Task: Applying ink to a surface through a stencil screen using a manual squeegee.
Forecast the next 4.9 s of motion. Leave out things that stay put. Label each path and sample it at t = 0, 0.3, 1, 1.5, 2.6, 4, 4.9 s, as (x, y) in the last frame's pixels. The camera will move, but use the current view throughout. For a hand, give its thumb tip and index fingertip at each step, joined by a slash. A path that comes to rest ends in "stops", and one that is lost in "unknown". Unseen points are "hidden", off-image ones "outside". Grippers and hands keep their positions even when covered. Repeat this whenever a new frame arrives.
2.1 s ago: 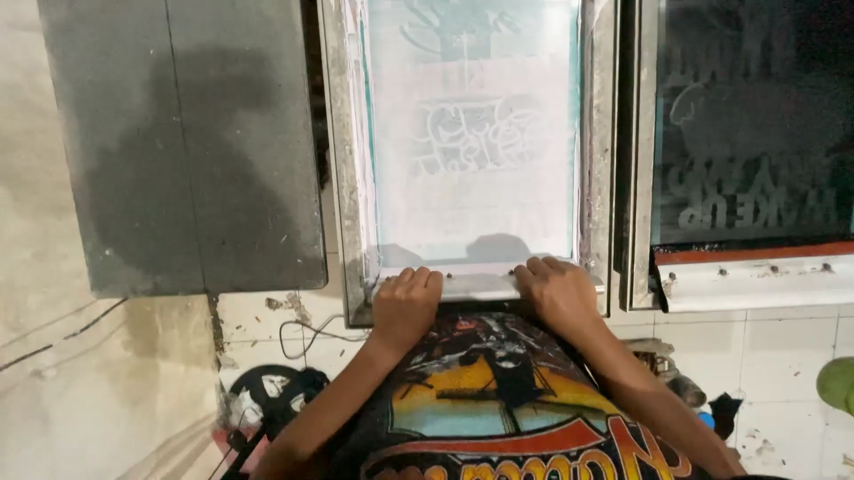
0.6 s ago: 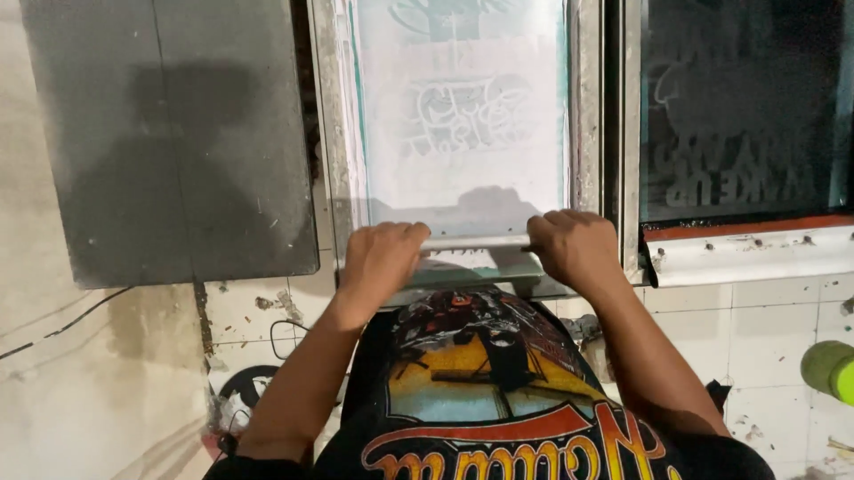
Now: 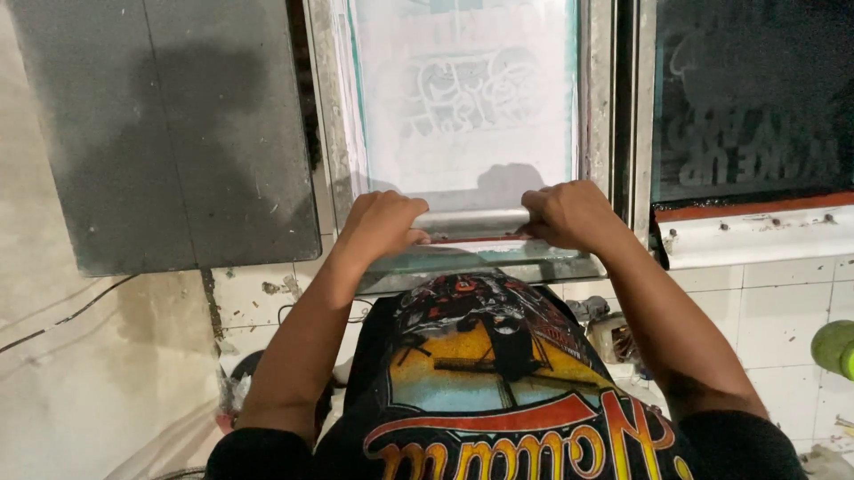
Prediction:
aluminium squeegee with red blade: (474, 221) (470, 206) (469, 213) (473, 194) (469, 212) (465, 184) (461, 81)
left hand: (421, 241)/(420, 223) (418, 220)/(418, 203) (416, 228)/(412, 217) (408, 208)/(403, 198) (412, 232)/(406, 213) (416, 199)/(415, 172) (413, 98)/(413, 54)
right hand: (531, 233)/(540, 216) (527, 215)/(537, 199) (524, 225)/(536, 212) (529, 199)/(541, 191) (528, 214)/(542, 207) (514, 195)/(521, 169) (507, 96)/(513, 52)

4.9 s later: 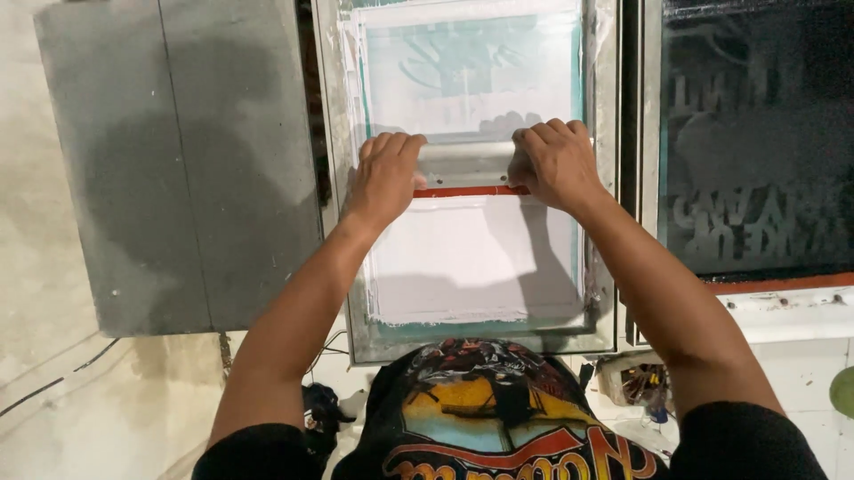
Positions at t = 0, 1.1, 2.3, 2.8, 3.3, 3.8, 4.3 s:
aluminium squeegee with red blade: (467, 167) outside (462, 62) (462, 30) (464, 9) (463, 14) (466, 68)
left hand: (421, 182)/(422, 144) (406, 23)/outside (395, 64)/(390, 84) (393, 36)/(391, 56) (378, 27)/(396, 24) (382, 29)/(394, 37) (390, 78)/(394, 86)
right hand: (512, 179)/(517, 141) (509, 16)/outside (523, 56)/(519, 51) (522, 28)/(520, 20) (508, 18)/(525, 4) (513, 18)/(527, 8) (534, 60)/(535, 63)

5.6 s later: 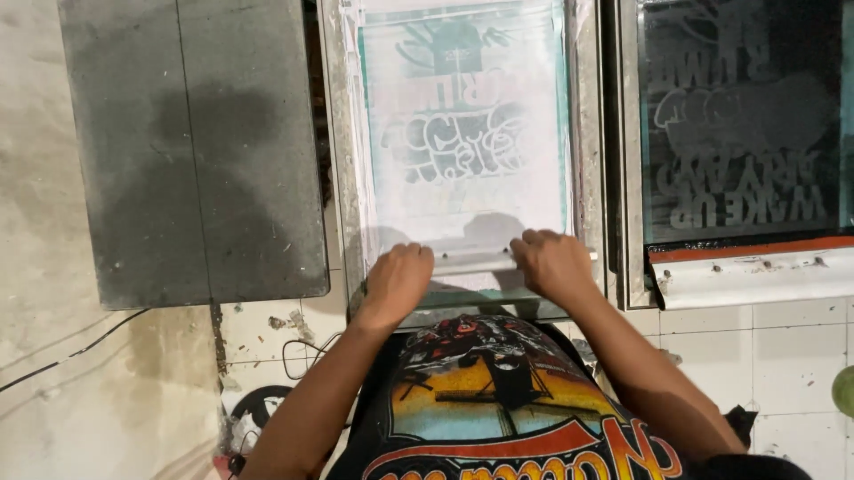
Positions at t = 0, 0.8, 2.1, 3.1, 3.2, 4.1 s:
aluminium squeegee with red blade: (475, 260) (477, 282) (474, 288) (472, 276) (471, 269) (470, 262)
left hand: (420, 266)/(418, 272) (414, 284)/(416, 290) (406, 295)/(409, 295) (407, 286)/(412, 277) (408, 282)/(412, 269) (406, 278)/(410, 266)
right hand: (528, 260)/(530, 261) (534, 279)/(537, 274) (534, 282)/(539, 286) (531, 278)/(542, 270) (528, 276)/(541, 265) (527, 264)/(541, 259)

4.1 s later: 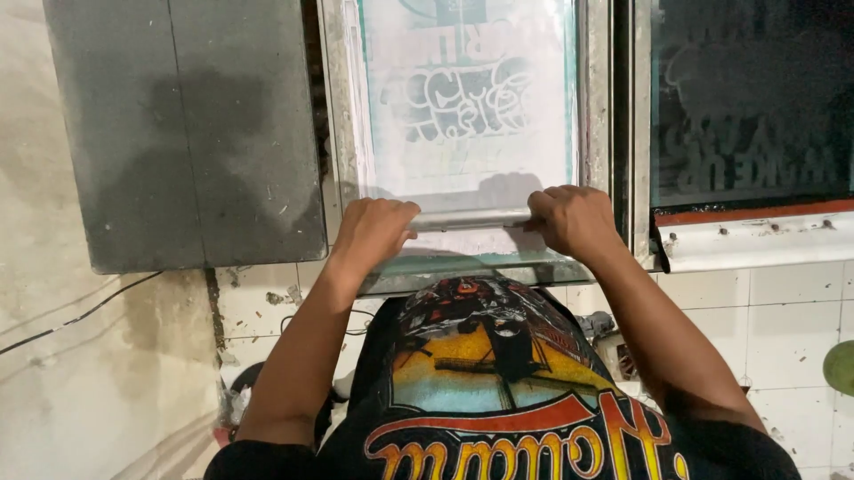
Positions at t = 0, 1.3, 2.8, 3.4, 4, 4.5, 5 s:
aluminium squeegee with red blade: (472, 219) (474, 235) (466, 148) (462, 39) outside outside (468, 11)
left hand: (405, 236)/(410, 223) (407, 238)/(409, 237) (409, 163)/(409, 141) (404, 59)/(402, 34) outside outside (401, 19)/(410, 1)
right hand: (531, 221)/(545, 215) (538, 229)/(544, 227) (531, 156)/(534, 133) (524, 46)/(530, 20) outside outside (530, 9)/(528, 5)

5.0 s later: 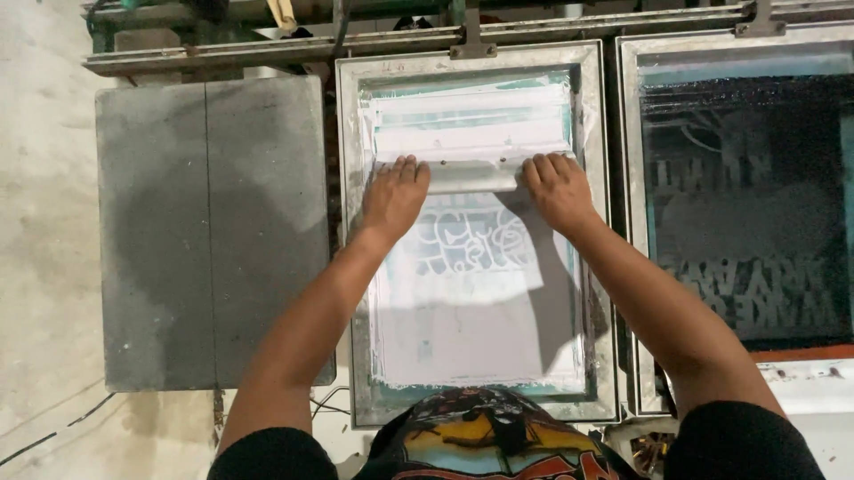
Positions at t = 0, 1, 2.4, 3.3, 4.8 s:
aluminium squeegee with red blade: (474, 173) (473, 172) (472, 110) (471, 111) (477, 271)
left hand: (413, 181)/(422, 167) (418, 169)/(424, 171) (418, 126)/(413, 113) (428, 124)/(411, 120) (427, 281)/(417, 280)
right hand: (530, 170)/(529, 166) (531, 170)/(530, 173) (521, 120)/(531, 105) (516, 113)/(532, 110) (536, 267)/(538, 264)

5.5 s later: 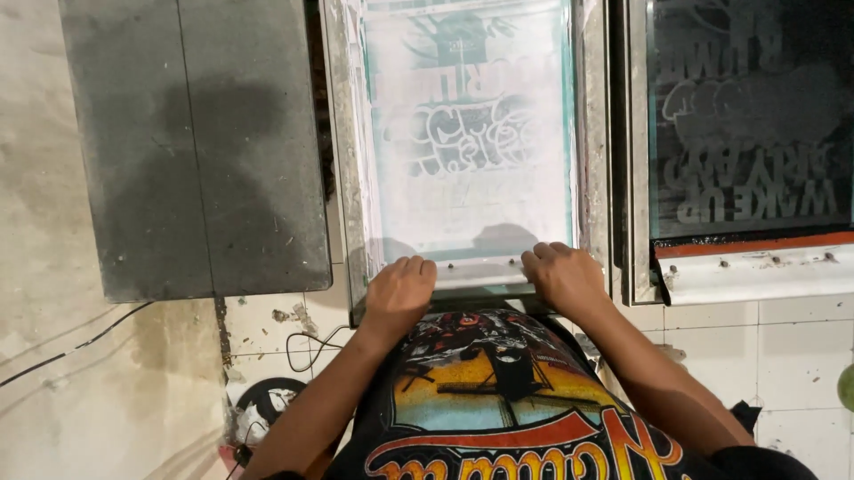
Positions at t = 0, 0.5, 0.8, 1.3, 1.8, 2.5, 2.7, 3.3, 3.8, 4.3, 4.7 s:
left hand: (421, 272)/(422, 281) (421, 279)/(419, 289) (417, 278)/(419, 285) (424, 278)/(422, 279) (420, 283)/(419, 281) (425, 278)/(423, 279) (428, 283)/(424, 277) (436, 286)/(433, 269) (431, 281)/(433, 272) (422, 277)/(421, 276) (424, 276)/(421, 270)
right hand: (535, 273)/(540, 273) (538, 276)/(541, 278) (538, 279)/(539, 272) (543, 274)/(546, 267) (543, 271)/(543, 269) (536, 278)/(537, 253) (536, 276)/(537, 256) (539, 273)/(543, 263) (546, 271)/(548, 263) (542, 262)/(544, 265) (540, 255)/(542, 254)

